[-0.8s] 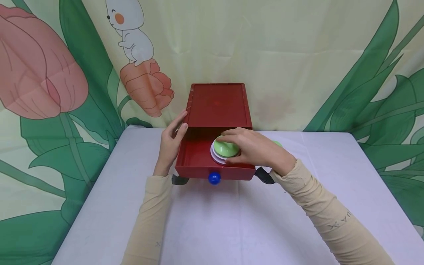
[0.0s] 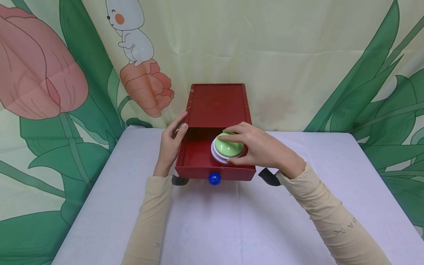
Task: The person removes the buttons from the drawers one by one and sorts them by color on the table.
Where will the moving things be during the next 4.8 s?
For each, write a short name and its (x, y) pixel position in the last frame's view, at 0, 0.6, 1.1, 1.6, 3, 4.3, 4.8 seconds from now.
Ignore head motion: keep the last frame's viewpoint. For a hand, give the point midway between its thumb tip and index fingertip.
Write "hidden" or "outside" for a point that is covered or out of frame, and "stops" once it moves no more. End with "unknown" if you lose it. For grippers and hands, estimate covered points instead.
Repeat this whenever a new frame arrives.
green button with white base: (227, 147) (234, 143) (242, 137) (253, 135) (277, 136) (293, 142) (298, 145)
right hand: (226, 151) (233, 147) (242, 142) (254, 139) (277, 139) (293, 144) (297, 145)

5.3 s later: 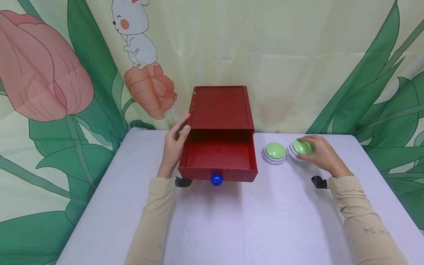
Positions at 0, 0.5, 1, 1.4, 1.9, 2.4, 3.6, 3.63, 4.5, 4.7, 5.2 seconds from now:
right hand: (301, 150) (299, 151) (298, 153) (297, 153) (299, 149) (301, 143) (284, 144) (283, 144) (271, 158) (268, 162) (255, 174)

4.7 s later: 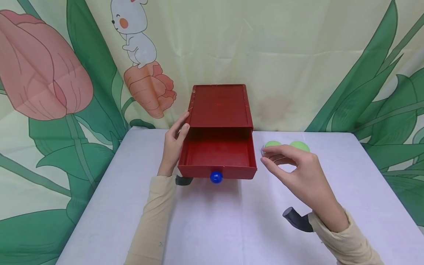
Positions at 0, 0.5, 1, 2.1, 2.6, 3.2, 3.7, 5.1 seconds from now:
red drawer with blue knob: (217, 157) (217, 157) (217, 157) (217, 157) (217, 156) (217, 154) (217, 151) (218, 146)
right hand: (266, 159) (254, 171) (241, 178) (221, 183) (216, 184) (216, 180) (216, 175) (216, 165)

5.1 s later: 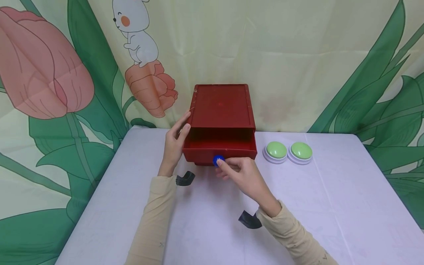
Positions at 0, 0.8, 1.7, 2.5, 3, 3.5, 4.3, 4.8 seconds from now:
red drawer with blue knob: (220, 146) (220, 143) (221, 139) (221, 136) stops
right hand: (218, 166) (219, 158) (220, 151) (220, 146) (219, 145) (220, 143) (226, 153) (222, 157)

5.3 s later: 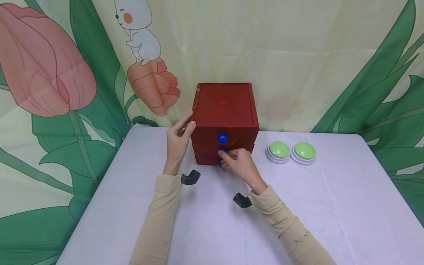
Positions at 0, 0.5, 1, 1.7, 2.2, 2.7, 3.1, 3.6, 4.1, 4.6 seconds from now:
red drawer with blue knob: (223, 151) (223, 151) (223, 152) (223, 154) (223, 155) (223, 156) (222, 157) (223, 159) stops
right hand: (222, 158) (222, 159) (221, 162) (222, 167) (222, 170) (221, 173) (221, 174) (221, 178) (222, 180) (221, 183)

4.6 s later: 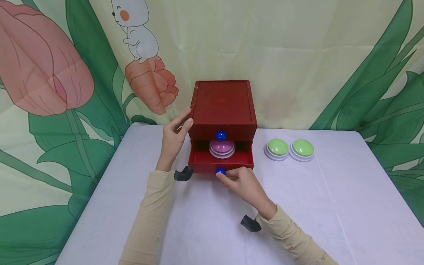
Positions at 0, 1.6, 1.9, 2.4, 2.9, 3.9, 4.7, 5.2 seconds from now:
red drawer with blue knob: (221, 158) (221, 161) (221, 161) (221, 163) (221, 166) stops
right hand: (220, 181) (220, 184) (220, 185) (220, 190) (219, 194) (219, 199) (225, 193) (229, 182)

